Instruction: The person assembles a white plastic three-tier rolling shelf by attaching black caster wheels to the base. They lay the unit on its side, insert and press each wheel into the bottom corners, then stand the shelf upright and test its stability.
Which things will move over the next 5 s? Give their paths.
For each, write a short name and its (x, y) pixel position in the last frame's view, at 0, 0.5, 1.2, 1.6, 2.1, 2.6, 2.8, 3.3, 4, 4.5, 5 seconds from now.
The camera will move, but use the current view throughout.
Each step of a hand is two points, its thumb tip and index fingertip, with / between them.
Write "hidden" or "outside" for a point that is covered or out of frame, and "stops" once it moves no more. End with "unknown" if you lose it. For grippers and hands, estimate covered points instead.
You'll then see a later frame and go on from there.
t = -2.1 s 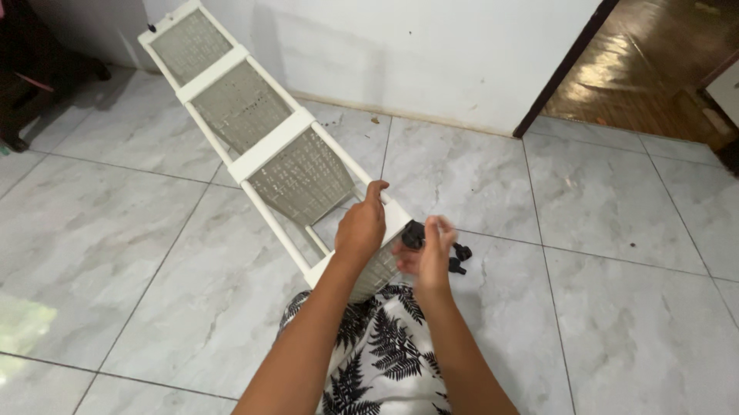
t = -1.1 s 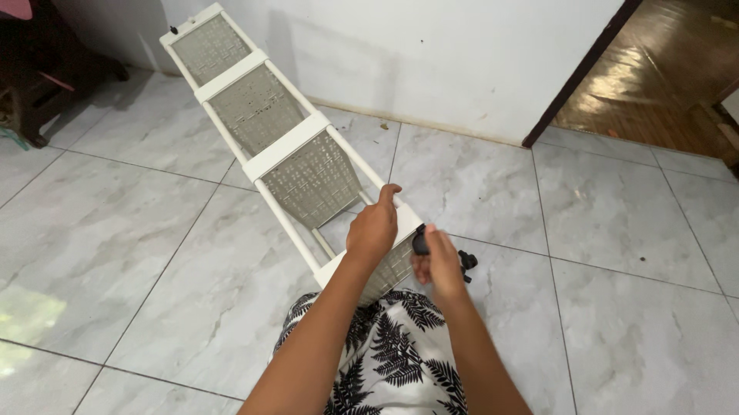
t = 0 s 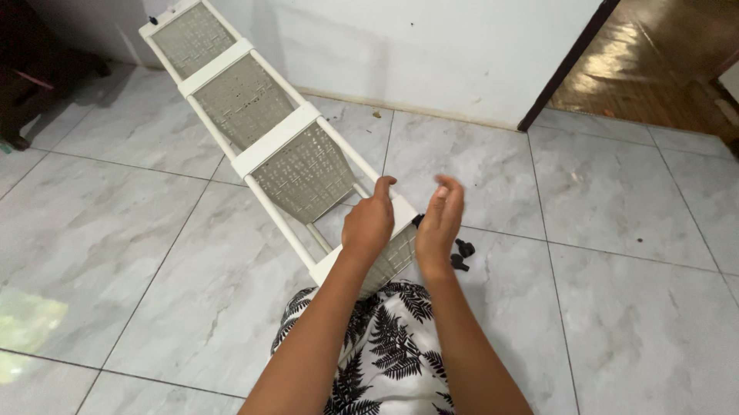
white plastic tiered shelf: (281, 150) (285, 153) (320, 139) (322, 138) (297, 167) (281, 175) (322, 166) (343, 178) (342, 185) (335, 170) (329, 167)
black caster wheel: (419, 220) (423, 219) (464, 211) (462, 212) (319, 246) (326, 272) (351, 321) (366, 365) (357, 375) (363, 374) (362, 366)
black caster wheel: (458, 263) (458, 263) (452, 271) (437, 296) (459, 238) (450, 210) (496, 199) (495, 235) (533, 230) (475, 243) (468, 231)
left hand: (387, 201)/(388, 182) (396, 193)/(396, 184) (435, 186)/(432, 186) (455, 197)/(433, 186) (276, 215)/(293, 205) (274, 259)/(283, 241) (294, 283)/(304, 267) (332, 272)/(366, 273) (348, 214)/(297, 170) (445, 196)/(425, 200) (440, 196)/(421, 204)
right hand: (459, 190)/(449, 177) (442, 192)/(437, 179) (452, 281)/(450, 263) (440, 280)/(438, 285) (471, 200)/(442, 202) (442, 171)/(447, 187) (492, 160)/(494, 174) (472, 193)/(467, 195) (560, 212)/(553, 202) (466, 235)/(482, 229) (454, 230)/(472, 220)

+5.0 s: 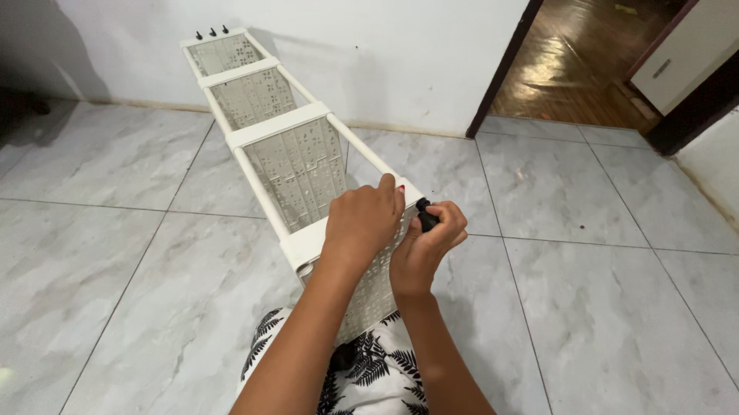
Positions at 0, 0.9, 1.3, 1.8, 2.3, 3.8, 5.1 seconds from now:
white plastic tiered shelf: (294, 171) (289, 174) (287, 174) (288, 175) (286, 176) (324, 150) (304, 177)
black caster wheel: (427, 217) (426, 213) (424, 214) (429, 221) (419, 221) (438, 197) (453, 196)
black caster wheel: (428, 254) (428, 254) (428, 254) (428, 254) (428, 254) hidden (386, 149)
left hand: (400, 189)/(384, 199) (397, 195)/(381, 203) (395, 193)/(379, 202) (396, 194)/(380, 201) (398, 196)/(382, 203) (413, 181)/(391, 190) (420, 212)/(400, 170)
right hand: (416, 220)/(430, 209) (442, 216)/(423, 237) (413, 228)/(441, 214) (442, 229)/(441, 227) (432, 204)/(420, 240) (419, 262)/(415, 247) (370, 170)/(364, 152)

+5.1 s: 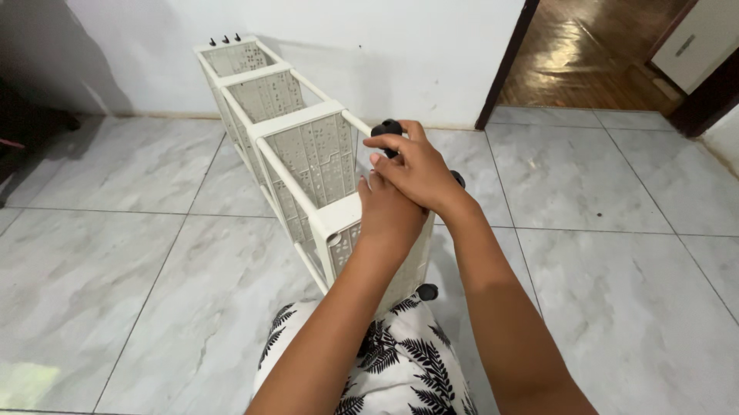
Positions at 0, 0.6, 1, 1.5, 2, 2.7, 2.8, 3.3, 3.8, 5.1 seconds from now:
white plastic tiered shelf: (312, 167) (308, 161) (287, 176) (240, 187) (240, 187) (237, 192) stops
black caster wheel: hidden (345, 339) (363, 345) (376, 341) (379, 340) (378, 344) stops
black caster wheel: (457, 180) (453, 177) (445, 165) (438, 152) (439, 151) (436, 153) stops
black caster wheel: (387, 135) (374, 153) (426, 118) (437, 192) (425, 196) (409, 202) (411, 198) (414, 199) (405, 191) (405, 197)
left hand: (426, 197)/(405, 156) (308, 157)/(307, 173) (337, 160)/(327, 183) (349, 151)/(337, 178) stops
right hand: (373, 157)/(368, 141) (374, 180)/(361, 166) (428, 133)/(427, 122) (427, 195)/(450, 195) (424, 198)/(431, 181) (397, 204)/(412, 189) (393, 204)/(408, 191) (401, 189)/(420, 210) (410, 166)/(413, 199) (412, 164)/(417, 204)

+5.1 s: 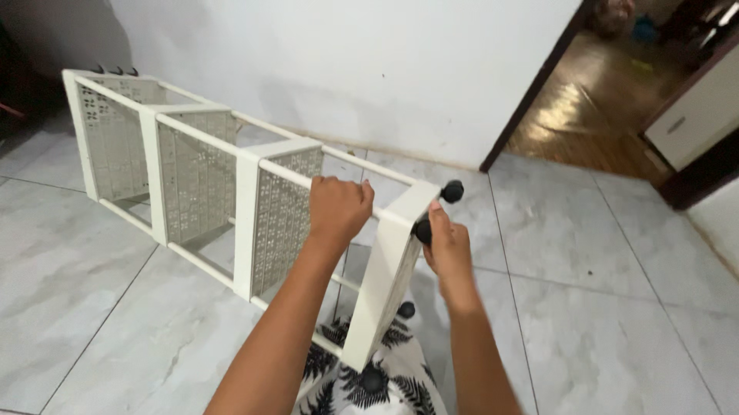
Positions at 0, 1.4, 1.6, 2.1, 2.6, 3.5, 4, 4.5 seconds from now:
black caster wheel: (423, 231) (420, 246) (420, 243) (428, 234) (427, 232) (413, 242) (420, 237) (418, 232)
right hand: (432, 200)/(430, 239) (429, 218)/(433, 249) (427, 231)/(430, 234) (421, 218)/(432, 224) (407, 247)/(430, 212) (433, 208)/(425, 219) (396, 241)/(426, 227) (410, 245)/(430, 214)

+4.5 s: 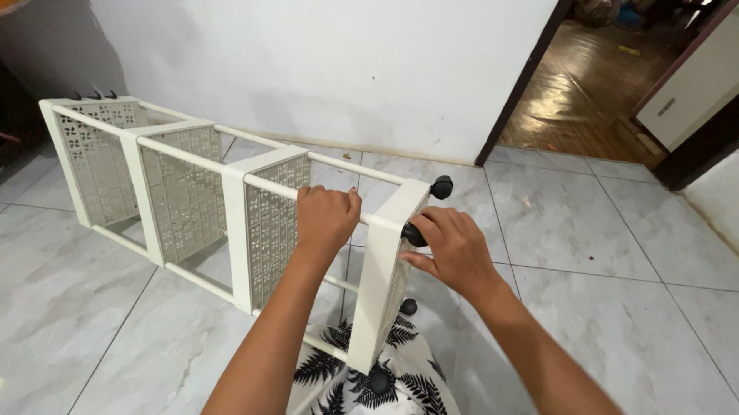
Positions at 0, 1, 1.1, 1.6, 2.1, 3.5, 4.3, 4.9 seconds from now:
white plastic tiered shelf: (237, 217) (229, 216) (229, 218) (229, 220) (226, 220) (287, 221) (289, 182) (272, 201)
black caster wheel: (379, 380) (377, 378) (376, 382) (373, 384) (379, 375) (488, 195) (489, 112) hidden
black caster wheel: (441, 187) (436, 184) (438, 186) (433, 191) (428, 190) (452, 291) (454, 168) (465, 236)
black caster wheel: (415, 233) (411, 232) (409, 234) (403, 242) (400, 248) (473, 329) (494, 239) (462, 269)
left hand: (354, 189)/(341, 213) (349, 190)/(335, 212) (349, 192)/(335, 214) (344, 198)/(330, 220) (347, 202)/(332, 223) (446, 215)/(434, 235) (440, 112)/(438, 142) (431, 183)/(430, 194)
right hand: (407, 247)/(425, 215) (395, 237)/(408, 232) (430, 226)/(425, 246) (484, 209)/(503, 183) (466, 167)/(480, 148) (579, 226)/(582, 180) (588, 194)/(597, 162) (419, 169)/(450, 157)

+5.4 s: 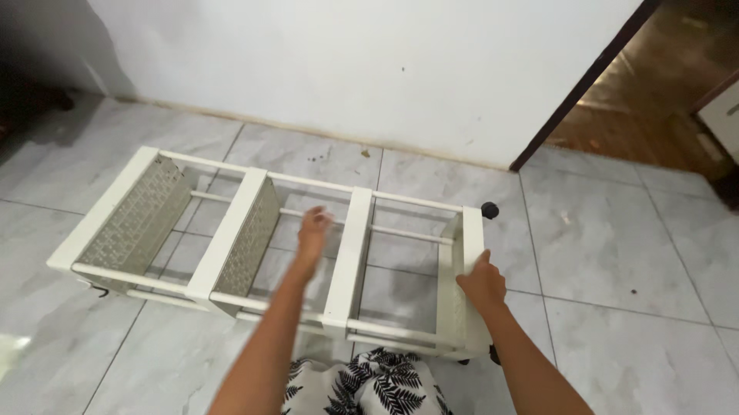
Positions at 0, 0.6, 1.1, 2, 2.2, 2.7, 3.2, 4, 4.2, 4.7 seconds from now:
white plastic tiered shelf: (289, 254) (288, 245) (305, 252) (390, 274) (388, 268) (406, 264) (402, 257) (350, 175) (358, 129) (433, 139)
black caster wheel: (495, 354) (503, 361) (498, 345) (608, 348) hidden hidden hidden hidden hidden hidden
left hand: (328, 217)/(325, 210) (320, 230)/(326, 242) (238, 213)/(226, 217) (285, 214)/(291, 226) (320, 221)/(302, 222) (197, 219)/(201, 243) (194, 262)/(140, 262) (241, 193)/(238, 190) (203, 82)/(193, 58) outside
right hand: (459, 280)/(488, 250) (509, 252)/(493, 263) (398, 243)/(427, 218) (482, 252)/(465, 265) (461, 245)/(463, 255) (350, 251)/(351, 256) (377, 216)/(389, 191) (421, 107)/(424, 101) (469, 69)/(475, 67) (537, 123)/(530, 131)

